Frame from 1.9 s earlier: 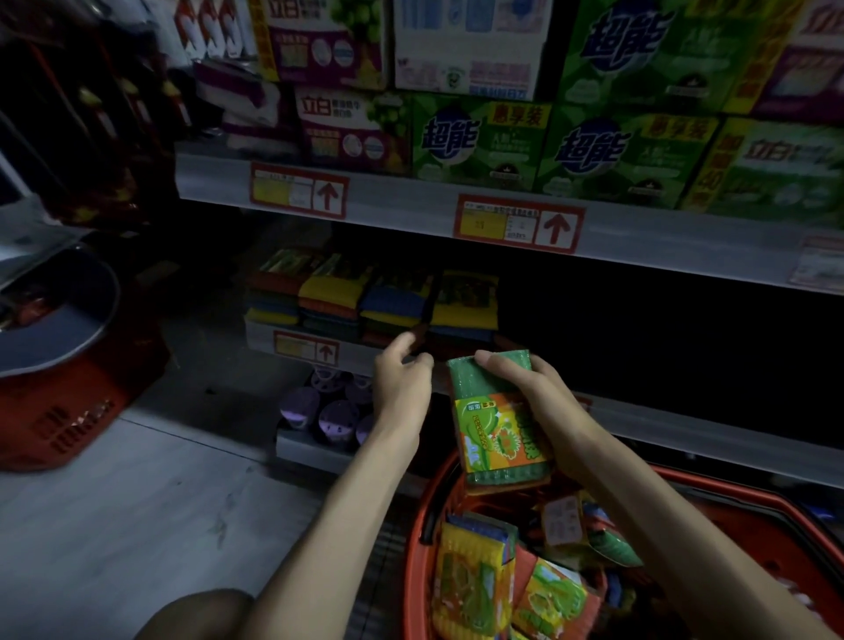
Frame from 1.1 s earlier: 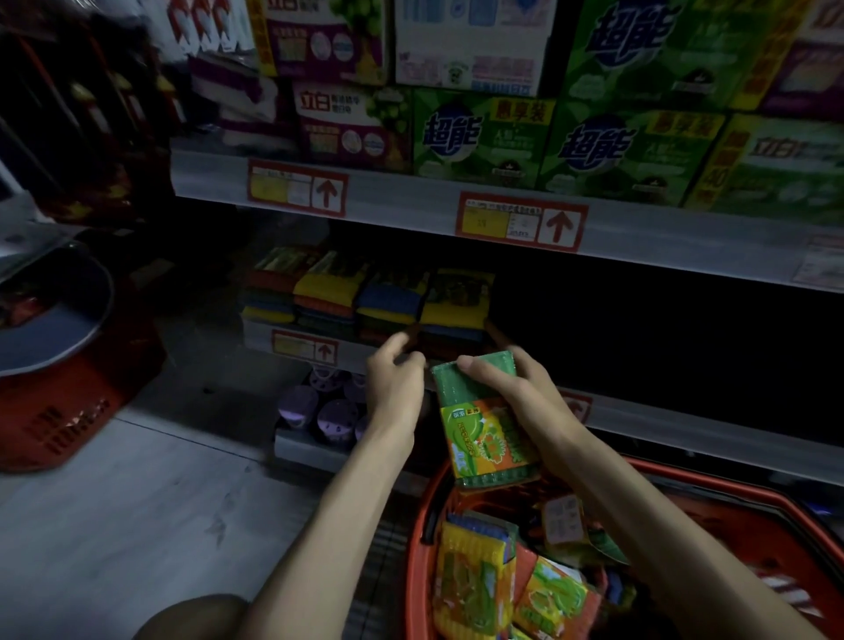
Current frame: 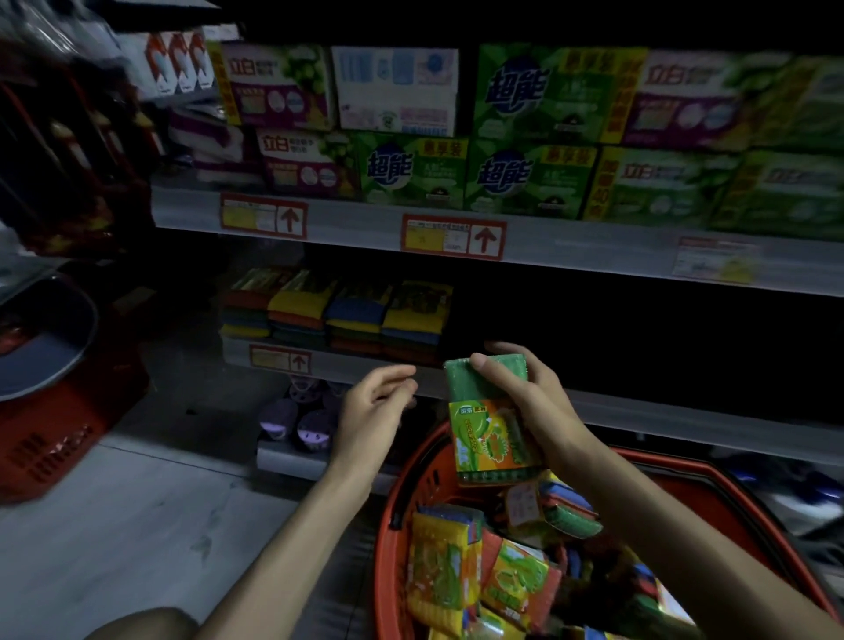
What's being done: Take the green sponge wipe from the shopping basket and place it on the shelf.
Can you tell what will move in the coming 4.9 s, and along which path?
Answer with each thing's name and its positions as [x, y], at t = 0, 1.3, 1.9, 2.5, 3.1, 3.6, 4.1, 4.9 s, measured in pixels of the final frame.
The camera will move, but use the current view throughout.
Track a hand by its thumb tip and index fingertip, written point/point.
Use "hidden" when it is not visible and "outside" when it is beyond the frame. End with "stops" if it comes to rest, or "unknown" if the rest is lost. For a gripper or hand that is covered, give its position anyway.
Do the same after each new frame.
green-topped multicolour sponge pack: [491, 420] [577, 477] [605, 510] [604, 491] [610, 474] [563, 442] [514, 367] [501, 325]
left hand: [410, 380]/[417, 367] [577, 503]/[549, 465] [690, 619]/[629, 489] [675, 555]/[634, 489] [609, 499]/[582, 448] [532, 450]/[521, 441] [485, 389]/[473, 385] [469, 347]/[461, 329]
right hand: [475, 361]/[484, 347] [653, 517]/[646, 434] [687, 459]/[645, 436] [683, 457]/[643, 432] [670, 466]/[668, 425] [615, 467]/[617, 460] [529, 479]/[541, 410] [502, 397]/[520, 353]

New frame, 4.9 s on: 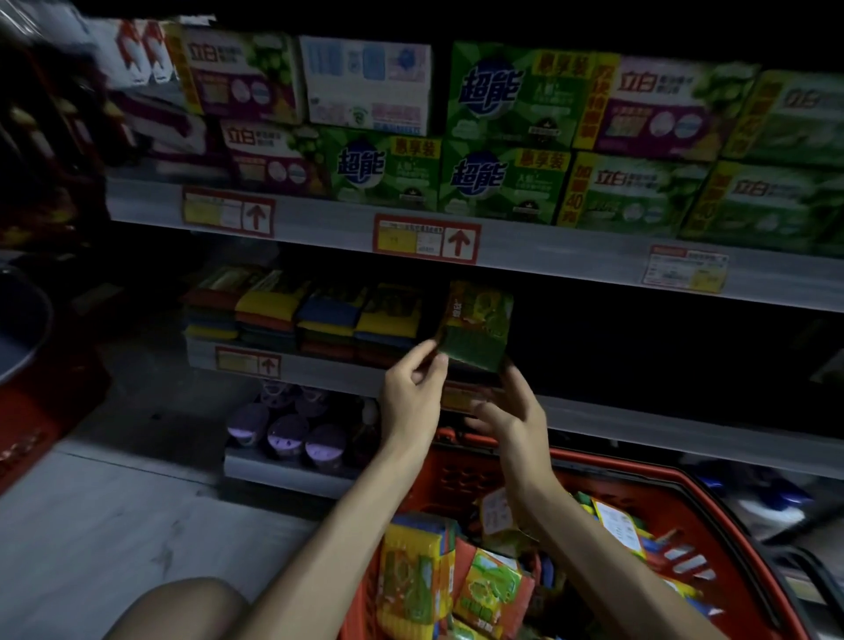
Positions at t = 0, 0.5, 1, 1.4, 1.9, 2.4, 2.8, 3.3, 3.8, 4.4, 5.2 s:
green-topped multicolour sponge pack: [475, 330] [455, 336] [453, 336] stops
green-topped multicolour sponge pack: [506, 516] [506, 516] [506, 516] [506, 516] [506, 516] [506, 516] [506, 516] [506, 516] [506, 516] [505, 500] [486, 451]
green-topped multicolour sponge pack: [651, 617] [651, 617] [651, 617] [651, 617] [651, 617] [651, 617] [651, 617] [651, 617] [651, 617] [640, 609] [618, 497]
left hand: [441, 352]/[434, 333] [437, 364]/[413, 339] [427, 369]/[426, 362] [420, 359]/[412, 351] [420, 369]/[408, 353] [456, 438]/[463, 410] [564, 552]/[581, 507] [600, 625]/[603, 555] [557, 560]/[581, 488] [554, 545]/[540, 473] [504, 437]/[498, 433]
right hand: [474, 404]/[492, 359] [464, 390]/[488, 350] [470, 385]/[487, 352] [468, 392]/[478, 363] [469, 389]/[479, 354] [522, 431]/[531, 377] [635, 540]/[616, 456] outside/[679, 569] outside/[655, 566] outside/[611, 539] [628, 481]/[621, 457]

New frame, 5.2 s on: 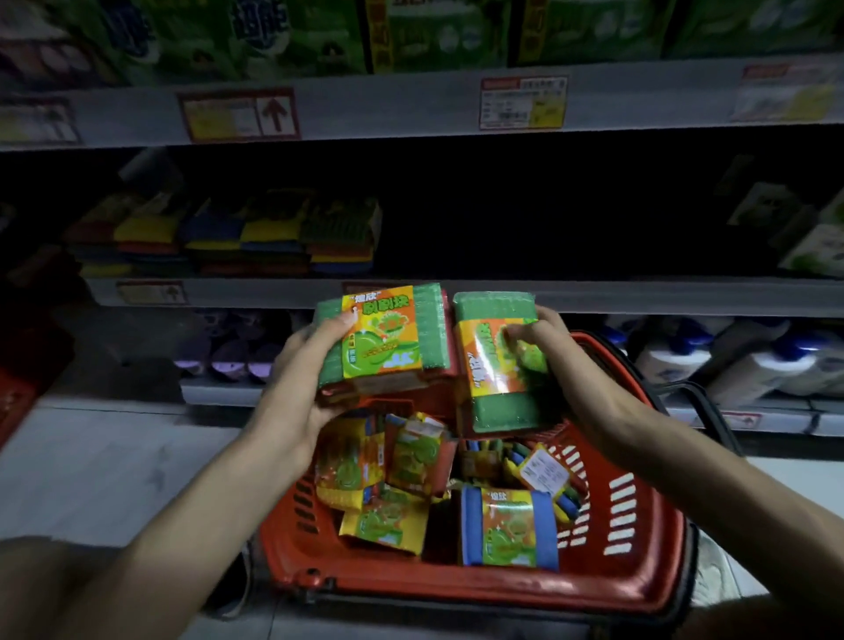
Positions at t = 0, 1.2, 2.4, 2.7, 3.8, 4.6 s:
green-topped multicolour sponge pack: [386, 340] [406, 284] [446, 249] [440, 228] [418, 229] [407, 233]
green-topped multicolour sponge pack: [502, 362] [509, 417] [480, 396] [467, 372] [442, 341] [447, 335]
left hand: [355, 318]/[361, 317] [375, 294]/[366, 307] [425, 286]/[404, 285] [420, 255]/[402, 255] [385, 269]/[368, 247] [380, 283]/[364, 255]
right hand: [507, 345]/[508, 325] [475, 326]/[459, 317] [462, 313]/[469, 265] [445, 291]/[451, 246] [408, 268]/[435, 245] [410, 264]/[430, 236]

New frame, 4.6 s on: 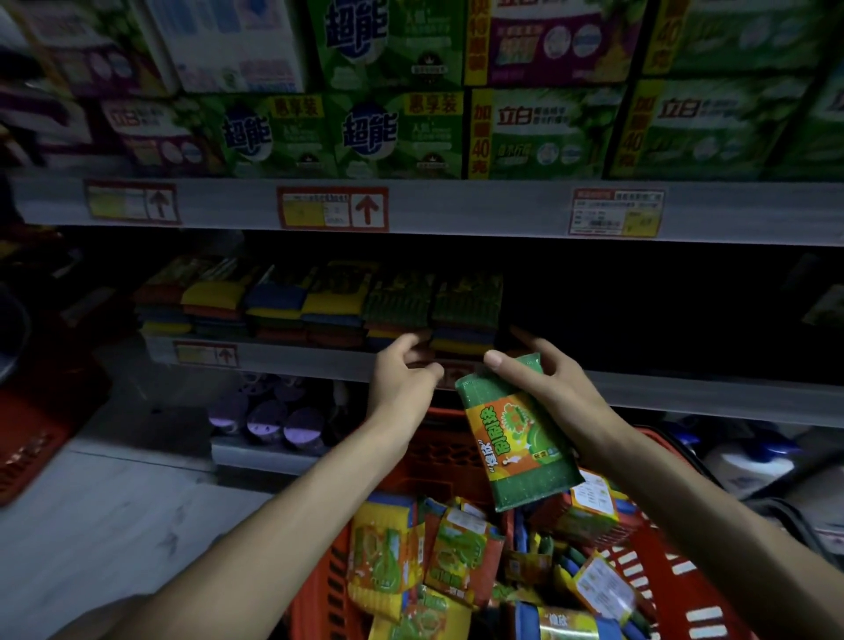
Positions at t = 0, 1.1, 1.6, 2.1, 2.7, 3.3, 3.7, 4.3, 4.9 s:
green-topped multicolour sponge pack: [518, 433] [515, 428] [518, 427] [523, 421] [527, 418] [521, 433] [516, 432] [543, 434] [587, 461]
left hand: [440, 365]/[424, 334] [449, 365]/[424, 343] [447, 370]/[424, 340] [451, 376]/[424, 345] [458, 374]/[432, 349] [431, 378]/[425, 349] [428, 371]/[416, 343] [428, 376]/[450, 357] [552, 415]/[553, 375]
right hand: [490, 360]/[507, 329] [480, 359]/[505, 336] [484, 359]/[503, 344] [487, 353]/[506, 345] [489, 350]/[498, 342] [478, 368]/[496, 363] [476, 369]/[498, 357] [510, 371]/[524, 323] [564, 378]/[564, 351]

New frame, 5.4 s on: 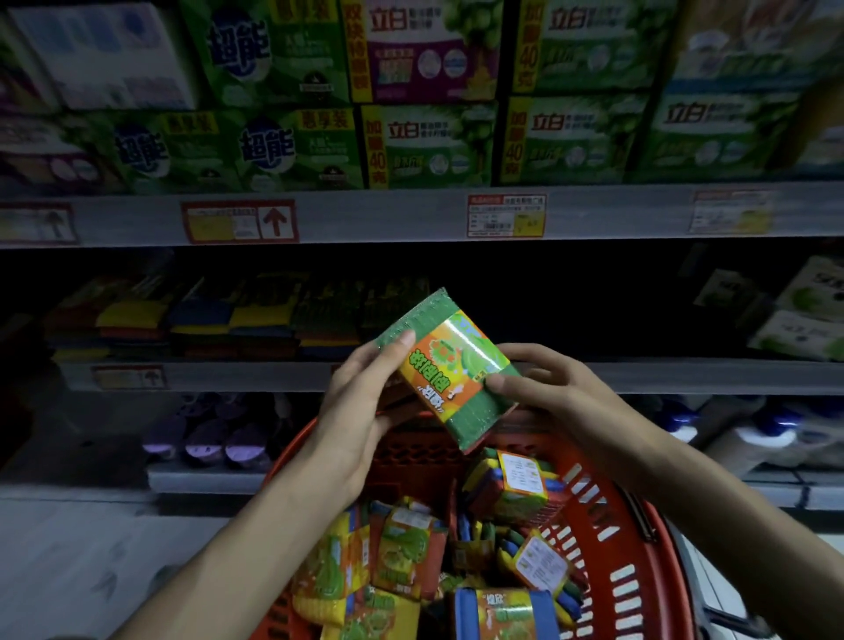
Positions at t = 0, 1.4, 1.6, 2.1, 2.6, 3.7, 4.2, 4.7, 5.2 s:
green-topped multicolour sponge pack: [448, 371] [476, 333] [480, 321] [482, 309] [471, 312] [463, 313] [452, 313] stops
left hand: [415, 339]/[418, 342] [463, 341]/[431, 348] [468, 327]/[439, 338] [458, 333]/[447, 338] [441, 357]/[433, 333] [444, 350]/[445, 336] [429, 350]/[405, 328] [419, 355]/[402, 337] [418, 370]/[423, 344]
right hand: [492, 386]/[485, 354] [514, 366]/[510, 370] [515, 375]/[508, 356] [492, 375]/[517, 329] [493, 354]/[487, 332] [484, 343]/[495, 311] [480, 350]/[487, 311] [482, 349]/[489, 313] [486, 360]/[485, 319]

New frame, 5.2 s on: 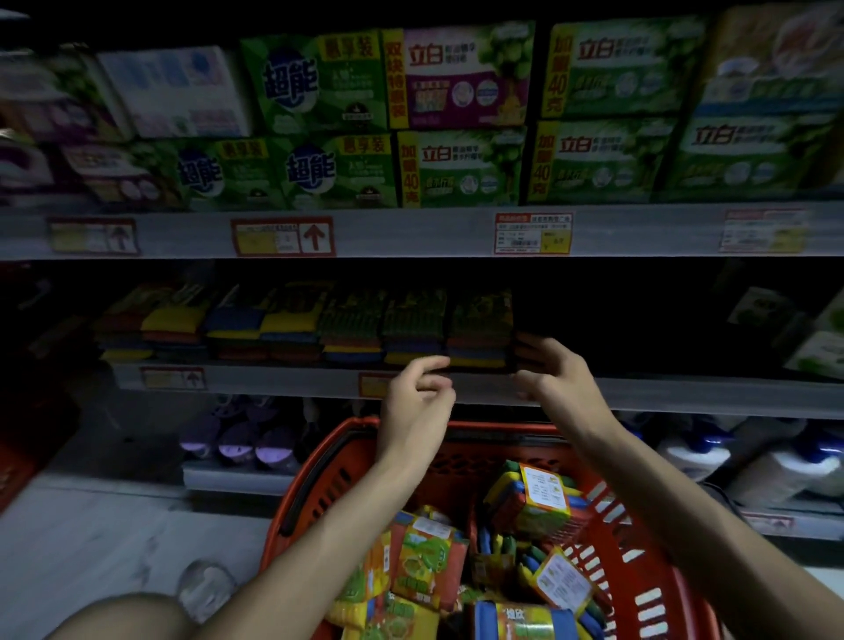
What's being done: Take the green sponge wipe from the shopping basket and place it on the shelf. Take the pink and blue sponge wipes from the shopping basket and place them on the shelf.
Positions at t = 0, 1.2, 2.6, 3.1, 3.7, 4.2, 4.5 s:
sponge pack with yellow and green faces: [361, 585] [361, 585] [401, 561] [396, 627] [419, 515] [492, 441] [523, 445]
sponge pack with blue and green faces: [524, 623] outside [526, 577] [549, 630] [547, 547] [583, 461] [625, 475]
left hand: [443, 380]/[449, 355] [332, 563]/[369, 477] [351, 600]/[398, 520] [416, 613]/[403, 580] [435, 546]/[406, 474] [496, 452]/[461, 396] [513, 466]/[485, 396]
right hand: [511, 373]/[510, 332] outside/[493, 586] [535, 633]/[514, 534] [529, 590]/[547, 587] [557, 581]/[546, 463] [587, 429]/[606, 408] [639, 414]/[633, 418]

